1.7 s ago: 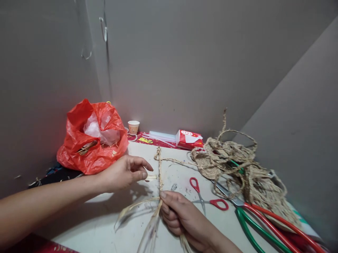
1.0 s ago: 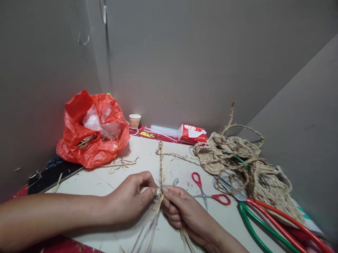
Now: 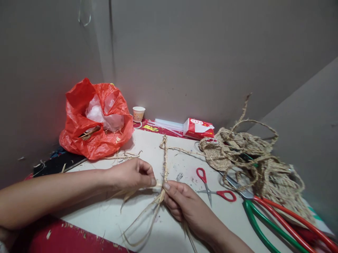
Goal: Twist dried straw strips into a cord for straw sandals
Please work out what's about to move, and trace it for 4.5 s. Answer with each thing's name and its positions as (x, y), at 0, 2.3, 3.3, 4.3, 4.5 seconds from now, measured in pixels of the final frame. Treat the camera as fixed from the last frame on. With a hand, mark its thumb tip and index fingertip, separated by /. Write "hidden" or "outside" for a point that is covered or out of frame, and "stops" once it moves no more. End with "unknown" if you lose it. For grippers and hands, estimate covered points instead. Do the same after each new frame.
left hand: (158, 181)/(152, 183) (162, 200)/(154, 200) (152, 183)/(152, 191) (158, 189)/(158, 193) (156, 190)/(154, 199)
right hand: (162, 182)/(169, 198) (158, 186)/(164, 202) (161, 184)/(171, 203) (158, 185)/(166, 202) (158, 186)/(165, 205)

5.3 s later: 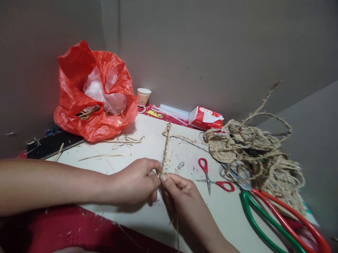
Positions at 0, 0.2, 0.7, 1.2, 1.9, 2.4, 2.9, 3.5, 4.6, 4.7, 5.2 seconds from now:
left hand: (163, 180)/(163, 185) (165, 185)/(164, 183) (157, 183)/(160, 181) (163, 185)/(159, 192) (159, 175)/(154, 184) (165, 178)/(151, 178) (162, 180)/(160, 188) (168, 181)/(163, 195) (168, 177)/(159, 187) (164, 176)/(156, 185) (155, 199)/(158, 196)
right hand: (160, 175)/(161, 195) (161, 175)/(162, 196) (159, 177)/(167, 195) (160, 178)/(163, 193) (160, 178)/(161, 191) (163, 180)/(166, 195) (163, 183)/(166, 197) (158, 200)/(154, 199) (165, 170)/(175, 193) (165, 171)/(176, 194) (161, 175)/(166, 197)

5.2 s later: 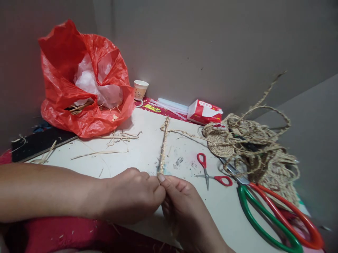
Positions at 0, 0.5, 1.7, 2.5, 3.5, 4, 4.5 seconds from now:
left hand: (153, 198)/(156, 195) (160, 172)/(162, 171) (160, 180)/(153, 187) (169, 178)/(154, 184) (159, 174)/(150, 185) (150, 202)/(156, 194) (150, 247)/outside
right hand: (158, 173)/(164, 195) (162, 170)/(164, 187) (161, 182)/(167, 203) (180, 187)/(191, 210) (160, 172)/(169, 195) (156, 178)/(159, 199) (162, 173)/(163, 190)

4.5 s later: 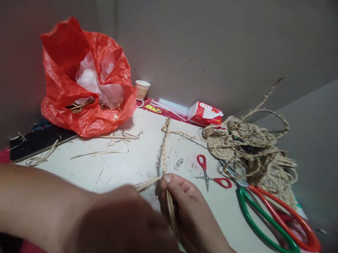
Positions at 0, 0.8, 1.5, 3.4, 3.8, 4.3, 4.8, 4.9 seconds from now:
braided straw cord: (164, 153) (162, 153) (161, 154) (149, 163) (156, 156) (162, 155) (164, 153) (164, 153)
dried straw strip: hidden hidden hidden (135, 164) (182, 205) (180, 240) (161, 234) (159, 234)
left hand: (151, 250)/outside (159, 183)/(152, 189) (163, 182)/(155, 192) (153, 188)/(150, 190) (163, 182)/(153, 187) (170, 180)/(157, 187) (170, 180)/(159, 187) (171, 180)/(160, 187)
right hand: (163, 175)/(164, 192) (158, 181)/(164, 198) (155, 188)/(154, 204) (123, 141)/(121, 144) (180, 184)/(176, 189) (171, 200)/(170, 199) (158, 190)/(159, 203) (157, 189)/(158, 203)

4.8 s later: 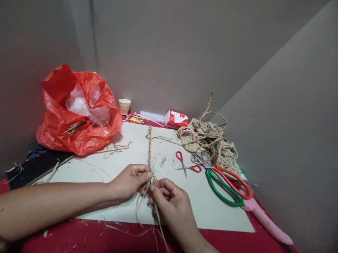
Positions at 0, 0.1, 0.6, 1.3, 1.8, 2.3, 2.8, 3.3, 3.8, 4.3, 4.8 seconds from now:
left hand: (157, 173)/(151, 181) (158, 173)/(152, 182) (156, 174)/(152, 184) (157, 172)/(153, 183) (156, 171)/(150, 181) (153, 171)/(146, 183) (143, 184)/(143, 185) (152, 215)/(146, 216) (151, 180)/(151, 188) (153, 176)/(150, 184) (153, 178)/(144, 184)
right hand: (151, 184)/(154, 194) (150, 183)/(153, 194) (148, 186)/(146, 195) (147, 178)/(145, 182) (151, 178)/(145, 188) (150, 173)/(160, 187) (151, 173)/(158, 189) (150, 173)/(153, 189) (151, 173)/(156, 187) (151, 177)/(153, 190) (154, 179)/(160, 191)

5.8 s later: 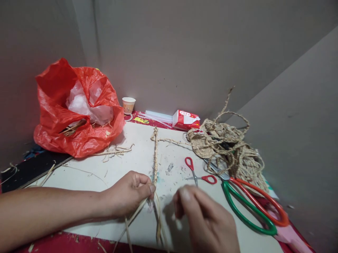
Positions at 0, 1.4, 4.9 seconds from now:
left hand: (161, 188)/(152, 200) (150, 223)/(155, 208) (84, 187)/(87, 190)
right hand: (161, 198)/(164, 210) (150, 187)/(152, 206) (152, 187)/(158, 199)

